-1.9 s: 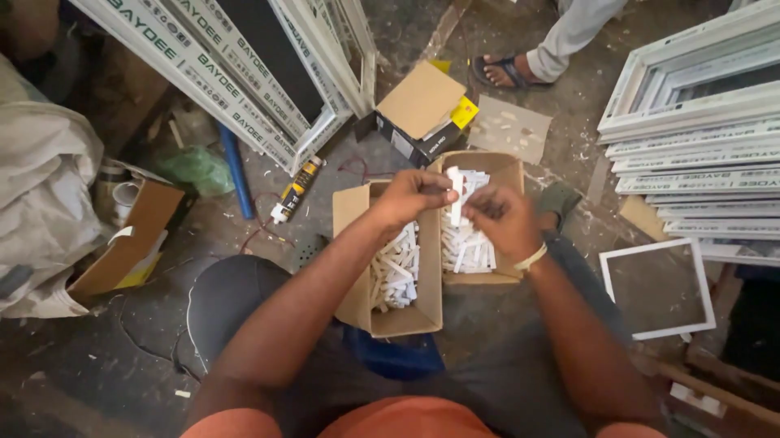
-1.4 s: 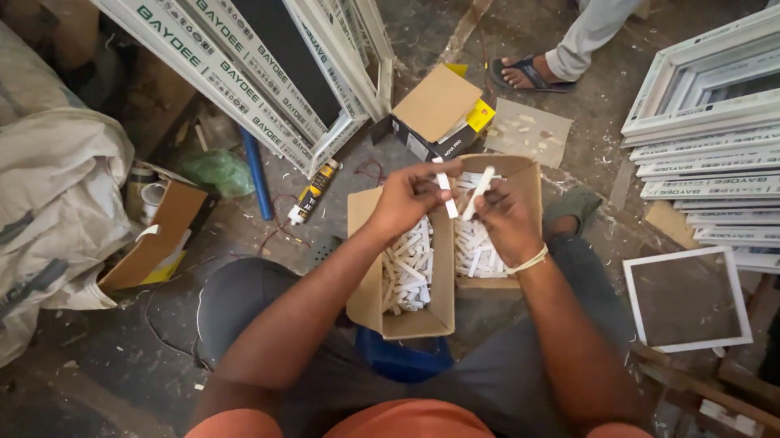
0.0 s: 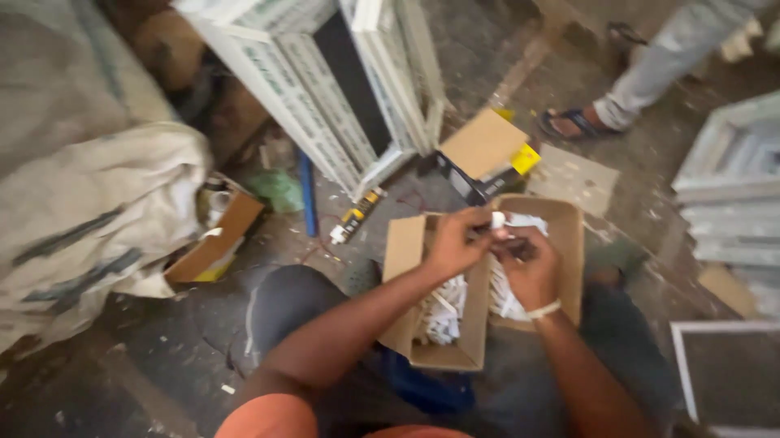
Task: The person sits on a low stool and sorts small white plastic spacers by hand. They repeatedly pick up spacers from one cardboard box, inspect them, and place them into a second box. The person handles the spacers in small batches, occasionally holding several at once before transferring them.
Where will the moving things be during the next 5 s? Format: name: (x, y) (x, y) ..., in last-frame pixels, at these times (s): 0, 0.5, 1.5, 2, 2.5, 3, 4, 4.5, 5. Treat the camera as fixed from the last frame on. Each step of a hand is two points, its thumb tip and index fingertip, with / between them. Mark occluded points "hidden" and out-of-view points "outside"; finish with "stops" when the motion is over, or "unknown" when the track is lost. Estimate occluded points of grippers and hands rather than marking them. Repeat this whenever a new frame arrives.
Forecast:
white plastic spacer: (497, 223) (478, 224) (481, 229) (483, 225) (476, 234) hidden hidden hidden hidden
white plastic spacer: hidden hidden hidden hidden hidden hidden hidden (529, 247) (522, 287)
left hand: (508, 227)/(508, 210) (473, 214)/(483, 208) (473, 208)/(485, 206) (477, 208)/(486, 201) (476, 210)/(477, 207) (448, 189)/(439, 173) (444, 196)/(425, 171) (466, 215)/(460, 206) (511, 237)/(519, 240)
right hand: (497, 243)/(507, 232) (482, 250)/(485, 235) (488, 253)/(485, 255) (488, 252)/(481, 251) (475, 259)/(471, 255) (443, 327)/(462, 323) (490, 253)/(482, 235) (516, 251)/(517, 239) (508, 291)/(520, 265)

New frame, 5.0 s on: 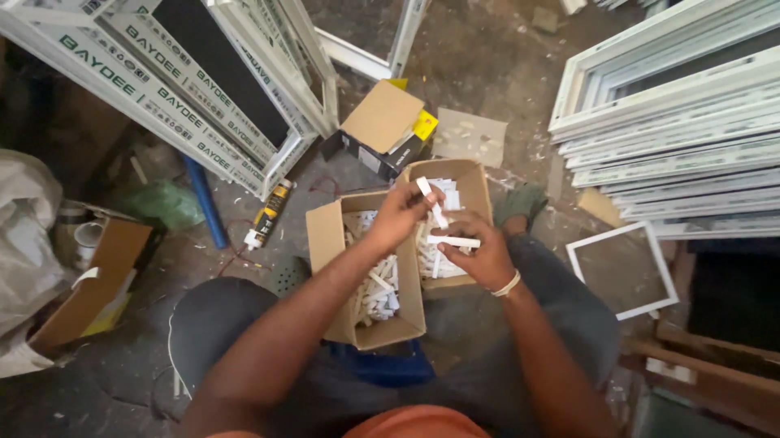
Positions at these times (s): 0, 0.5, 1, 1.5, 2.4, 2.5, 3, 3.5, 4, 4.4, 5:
white plastic spacer: (431, 202) (422, 186) (406, 183) (432, 196) (432, 205) (438, 207) (428, 225) hidden hidden hidden hidden
white plastic spacer: (453, 241) (478, 209) (430, 188) hidden hidden hidden hidden hidden hidden hidden hidden
white plastic spacer: hidden hidden hidden hidden hidden hidden hidden hidden hidden (457, 175) (437, 176)
left hand: (434, 196)/(441, 197) (428, 198)/(430, 179) (404, 199)/(403, 182) (424, 223)/(429, 172) (422, 233)/(429, 202) (424, 234)/(435, 190) (406, 249)/(426, 218) (385, 159)/(377, 132) (352, 112)/(351, 109) (421, 202)/(412, 203) (421, 197)/(425, 192)
right hand: (441, 248)/(447, 220) (478, 217)/(481, 201) (429, 191)/(431, 178) (434, 208)/(436, 195) (434, 216)/(440, 214) (439, 221)/(446, 210) (442, 216)/(443, 210) (430, 182)/(439, 179) (422, 235)/(420, 224) (460, 193)/(453, 185) (441, 192)/(446, 181)

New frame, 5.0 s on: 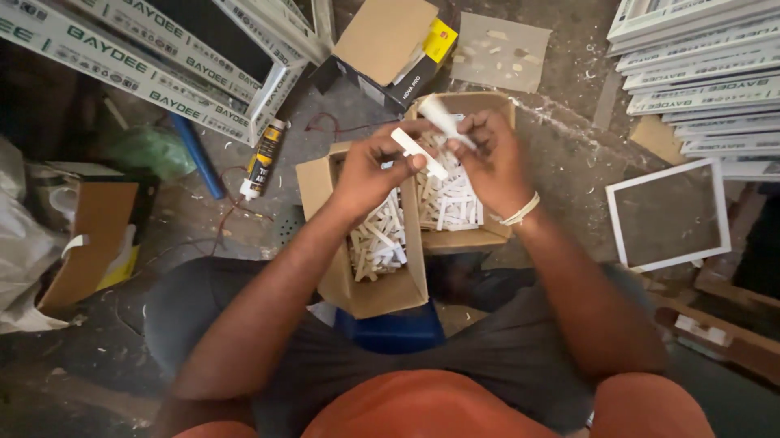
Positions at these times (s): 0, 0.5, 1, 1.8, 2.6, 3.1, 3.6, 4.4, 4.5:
white plastic spacer: (419, 153) (411, 146) (410, 142) (414, 137) (426, 140) (421, 139) (413, 142) (419, 112) (414, 112)
white plastic spacer: (446, 124) (450, 175) (454, 129) (449, 138) (440, 143) hidden hidden hidden hidden
left hand: (421, 160)/(427, 151) (427, 165)/(416, 158) (409, 163)/(421, 103) (410, 153)/(383, 78) (418, 162)/(417, 114) (427, 154)/(419, 135) (411, 144)/(418, 123) (424, 134)/(420, 111) (419, 130)/(414, 108)
right hand: (451, 145)/(458, 130) (418, 181)/(431, 143) (447, 151)/(480, 97) (441, 159)/(473, 111) (436, 166)/(465, 137) (428, 167)/(433, 144) (426, 177)/(414, 166) (427, 156)/(426, 148) (424, 158)/(424, 144)

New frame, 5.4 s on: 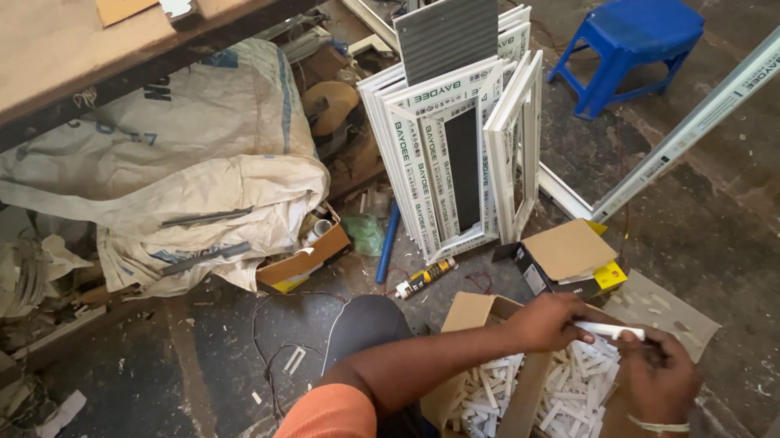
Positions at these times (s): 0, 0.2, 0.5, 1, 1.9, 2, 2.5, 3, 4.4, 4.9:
white plastic spacer: (609, 331) (622, 326) (611, 322) (619, 328) (606, 342) (607, 348) (609, 332) (592, 352) hidden hidden
left hand: (589, 339)/(592, 322) (589, 325)/(601, 311) (583, 314)/(592, 300) (589, 315)/(599, 301) (584, 327)/(582, 292) (584, 329)/(587, 296) (591, 332)/(587, 322) (566, 339)/(555, 330) (542, 319)/(519, 304) (556, 315)/(558, 337)
right hand: (628, 336)/(634, 336) (646, 335)/(648, 336) (631, 339)/(637, 341) (639, 352)/(644, 350) (616, 360)/(616, 360) (616, 363)/(610, 360) (626, 363)/(617, 356) (613, 374)/(614, 364) (536, 385)/(536, 356) (491, 378)/(522, 331)

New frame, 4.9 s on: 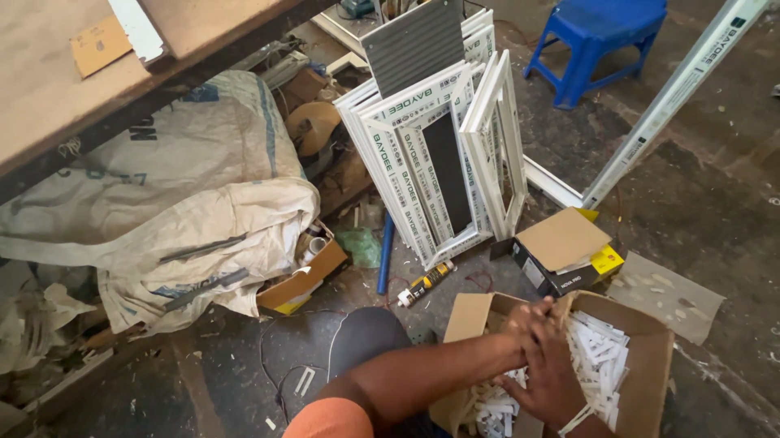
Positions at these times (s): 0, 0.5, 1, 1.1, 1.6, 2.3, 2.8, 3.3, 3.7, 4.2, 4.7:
small bunch of white plastic spacers: hidden hidden hidden hidden hidden hidden (606, 371) (644, 388) (628, 374) (619, 385) (597, 359)
left hand: (557, 304)/(561, 326) (559, 328)/(560, 349) (555, 326)/(557, 346) (553, 327)/(555, 347) (472, 224)/(477, 239) (491, 227)/(498, 245) (514, 233)/(521, 253) (589, 348)/(575, 345) (599, 369)/(586, 367) (609, 394)/(585, 392) (593, 374)/(578, 362)
right hand: (496, 375)/(520, 324) (506, 381)/(515, 338) (505, 384)/(514, 338) (504, 385)/(514, 340) (664, 318)/(684, 302) (555, 383)/(562, 338) (601, 372)/(601, 361) (645, 393)/(642, 379) (628, 384)/(620, 372) (635, 400)/(624, 380) (644, 384)/(644, 356)

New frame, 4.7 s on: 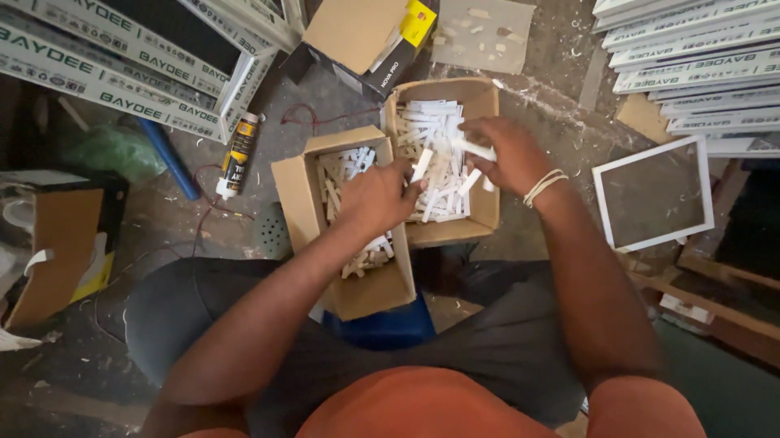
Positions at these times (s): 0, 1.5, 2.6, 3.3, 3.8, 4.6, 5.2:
small bunch of white plastic spacers: (423, 165) (429, 178) (335, 133) (349, 127) (310, 123) (316, 121) (339, 148)
left hand: (423, 186)/(407, 177) (440, 178)/(445, 174) (345, 132)/(353, 125) (353, 118)/(375, 107) (308, 111)/(336, 112) (320, 110)/(339, 115) (381, 158)/(378, 156)
right hand: (471, 163)/(464, 134) (472, 167)/(460, 120) (428, 126)/(427, 108) (442, 136)/(442, 125) (415, 140)/(417, 119) (427, 138)/(435, 120) (433, 162)/(430, 148)

